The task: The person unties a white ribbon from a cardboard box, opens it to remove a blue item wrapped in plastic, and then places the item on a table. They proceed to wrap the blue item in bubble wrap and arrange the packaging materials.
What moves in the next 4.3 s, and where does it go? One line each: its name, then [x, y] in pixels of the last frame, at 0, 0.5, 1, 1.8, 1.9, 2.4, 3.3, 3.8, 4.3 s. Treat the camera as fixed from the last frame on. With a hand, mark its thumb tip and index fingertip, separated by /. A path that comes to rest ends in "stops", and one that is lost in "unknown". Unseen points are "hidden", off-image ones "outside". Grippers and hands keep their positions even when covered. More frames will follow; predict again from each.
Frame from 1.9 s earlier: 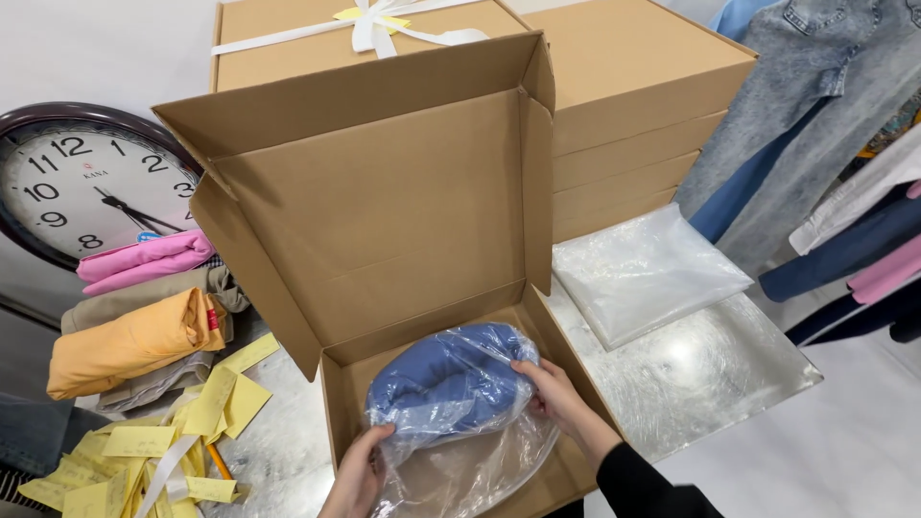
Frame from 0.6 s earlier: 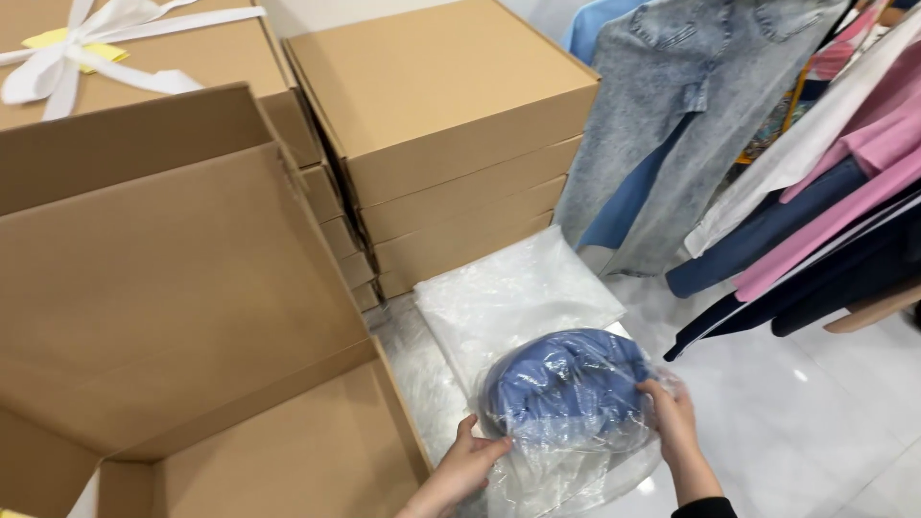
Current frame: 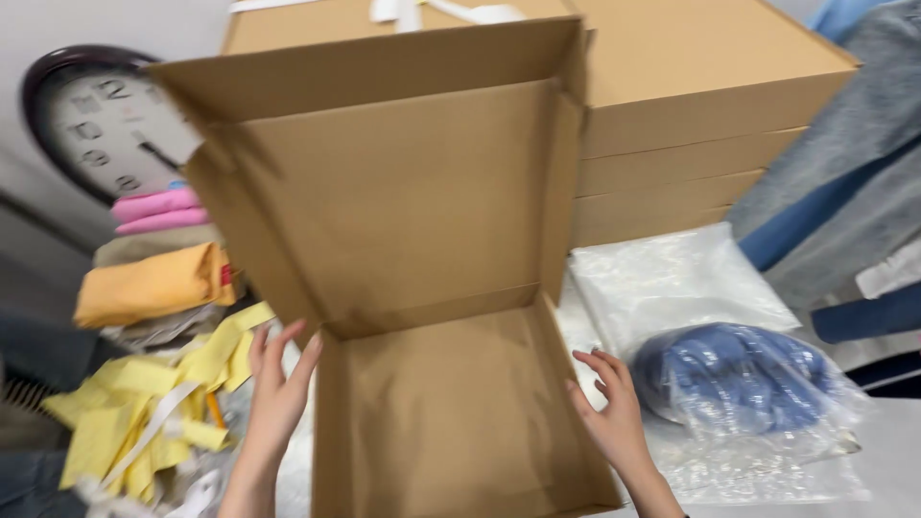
brown cardboard box: [424, 302] [443, 351] [468, 430] [499, 449] [496, 437] [433, 339] [441, 311] [466, 383] [458, 362]
left hand: [318, 344]/[311, 326] [278, 345]/[306, 317] outside/[323, 506] outside outside [208, 450]/[192, 397] [237, 333]/[216, 294] [284, 486]/[293, 445] [331, 445]/[332, 422]
right hand: [576, 388]/[576, 360] [578, 376]/[574, 358] [657, 394]/[615, 392] [740, 463]/[674, 437] [763, 457]/[697, 414] [635, 312]/[628, 278] [596, 268]/[600, 243] [639, 395]/[619, 365] [582, 402]/[578, 384]

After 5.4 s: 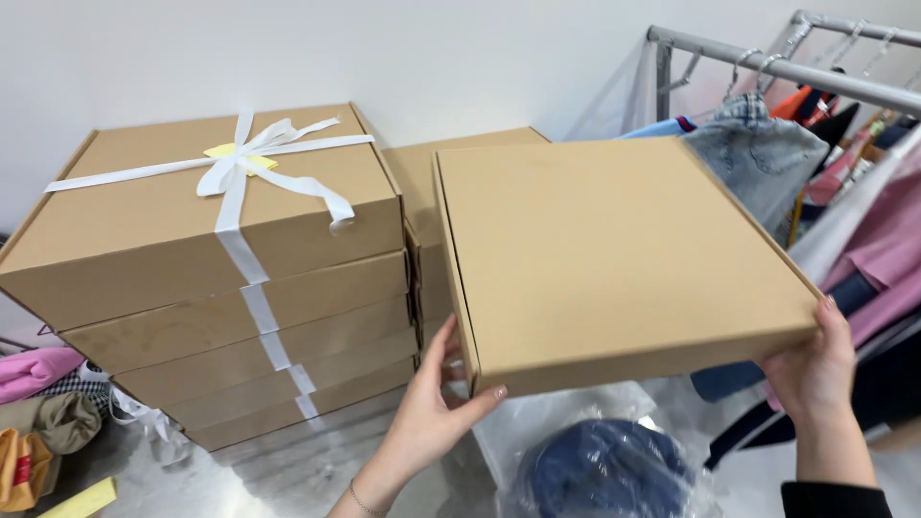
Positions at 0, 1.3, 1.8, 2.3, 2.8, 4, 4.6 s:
brown cardboard box: [612, 259] [512, 187] stops
rolled blue garment: [604, 472] [604, 472] [599, 496] outside outside [272, 510] [272, 510]
clear plastic zip bag: [604, 468] [604, 468] [606, 512] outside outside outside outside
left hand: [499, 388]/[453, 313] [508, 458]/[477, 463] outside outside outside outside outside
right hand: [819, 302]/[786, 283] [662, 396]/[665, 392] [657, 472]/[655, 467] outside/[493, 509] [387, 510]/[398, 474] outside outside

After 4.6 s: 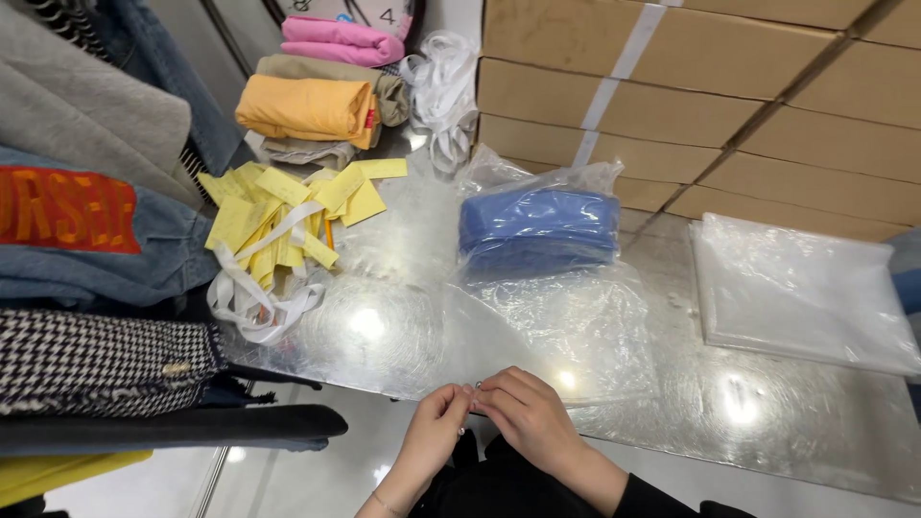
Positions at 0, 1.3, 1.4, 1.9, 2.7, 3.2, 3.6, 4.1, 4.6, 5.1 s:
rolled blue garment: [538, 230] [538, 230] [538, 230] [538, 230] [562, 272] [553, 267] [565, 307] [655, 372] [794, 447] [866, 316]
clear plastic zip bag: [547, 295] [568, 283] [567, 288] [573, 300] [622, 331] [616, 315] [552, 303] [496, 311] [465, 295] [501, 253]
left hand: [470, 387]/[463, 416] [564, 384]/[541, 350] [591, 404]/[575, 362] [582, 368]/[576, 370] [519, 243]/[501, 245] [476, 281]/[482, 303] [424, 237]/[424, 253] [375, 227]/[368, 244] [451, 279]/[430, 243] [618, 344]/[611, 331]
right hand: [473, 402]/[480, 402] [715, 351]/[715, 345] [720, 350]/[718, 344] [714, 365]/[724, 349] [571, 291]/[549, 298] [566, 275]/[571, 291] [599, 305]/[594, 283] [670, 379]/[655, 323] [823, 425]/[830, 402] [863, 333]/[890, 257]

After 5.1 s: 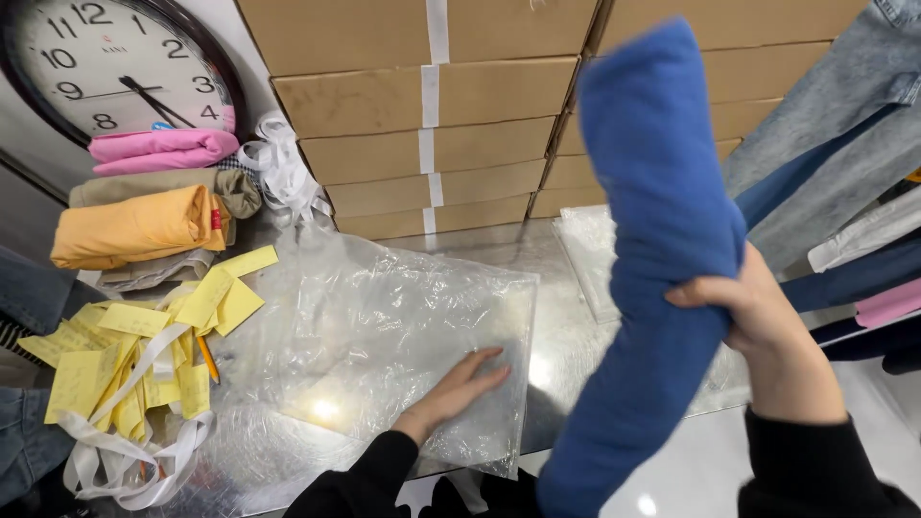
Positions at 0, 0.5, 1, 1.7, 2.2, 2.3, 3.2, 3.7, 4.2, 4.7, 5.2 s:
rolled blue garment: [665, 281] [549, 265] [398, 443] [216, 289] [136, 156] [148, 157] [103, 146] stops
clear plastic zip bag: [396, 353] [396, 353] [396, 353] [396, 353] [396, 353] [396, 353] [396, 353] [451, 363] [429, 372] [377, 381] [371, 365]
left hand: [507, 366]/[507, 350] [434, 380]/[460, 398] [364, 412]/[413, 411] [217, 313]/[237, 299] [147, 129]/[160, 183] [159, 128]/[161, 190] [292, 324]/[275, 317] [326, 405]/[336, 416] [339, 470]/[340, 472] [323, 479]/[325, 481] [304, 484]/[303, 472]
right hand: [669, 295]/[671, 223] [567, 225]/[555, 168] [453, 377]/[388, 407] [344, 316]/[263, 297] [415, 291]/[417, 245] [437, 303]/[445, 259] [499, 378]/[539, 362] [584, 350]/[588, 336] [356, 292]/[356, 284] [287, 313]/[306, 315] [293, 275]/[299, 276]

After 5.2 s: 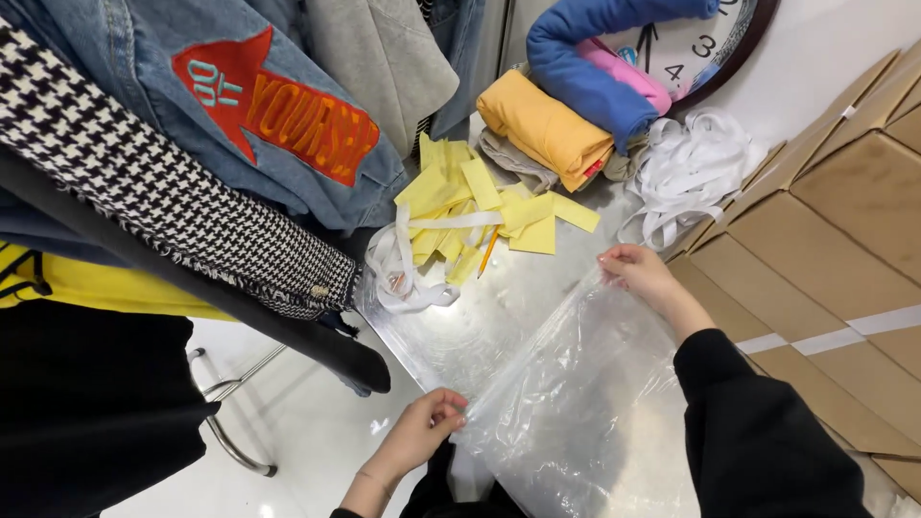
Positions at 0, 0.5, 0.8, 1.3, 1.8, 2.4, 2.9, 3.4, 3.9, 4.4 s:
clear plastic zip bag: [583, 403] [644, 428] [644, 428] [644, 428] [644, 428] [644, 428] [644, 428] [624, 444] [702, 485] [705, 475]
left hand: [460, 418]/[466, 409] [580, 388]/[594, 346] [608, 371]/[643, 317] [593, 311]/[594, 272] [662, 386]/[673, 352] [573, 469]/[611, 421] [480, 386]/[490, 344] [476, 376]/[488, 345] [871, 474]/[861, 461] [890, 495]/[884, 498]
right hand: [597, 263]/[600, 268] [610, 380]/[626, 346] [686, 406]/[727, 383] [755, 469]/[788, 452] [695, 427]/[718, 405] [583, 461]/[613, 438] outside outside outside [890, 509]/[876, 502]

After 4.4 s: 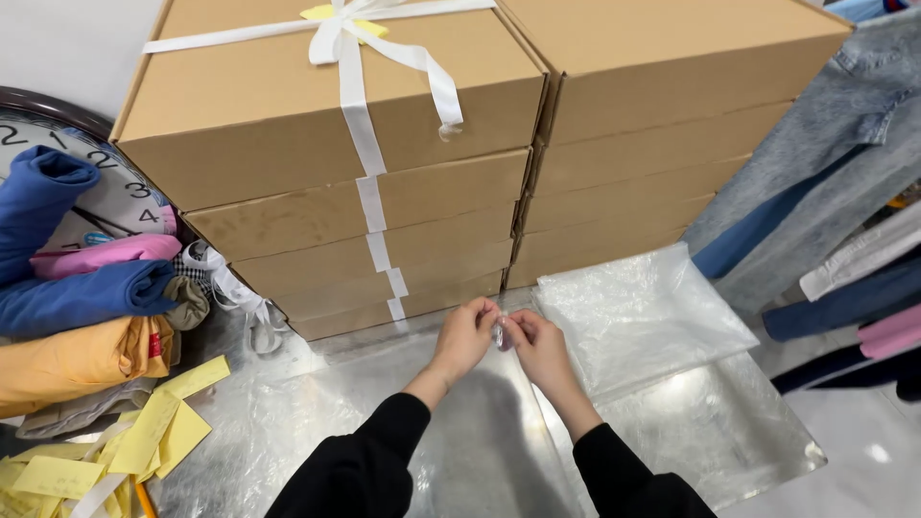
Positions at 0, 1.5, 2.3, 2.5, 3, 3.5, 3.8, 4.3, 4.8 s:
clear plastic zip bag: [432, 432] [443, 429] [452, 431] [457, 431] [429, 455] [443, 446] [467, 462] [482, 455] [482, 453]
left hand: [496, 313]/[499, 316] [488, 258]/[488, 267] outside/[285, 493] outside/[286, 516] [363, 509]/[350, 424] [524, 489]/[513, 412] [419, 384]/[414, 349] [399, 418]/[397, 386] [445, 444]/[443, 399]
right hand: [502, 321]/[500, 323] [577, 495]/[570, 507] [517, 459]/[517, 439] [413, 500]/[407, 474] [386, 505]/[383, 493] outside/[523, 500] [545, 514]/outside [602, 488]/[596, 494] [594, 494]/[615, 491]

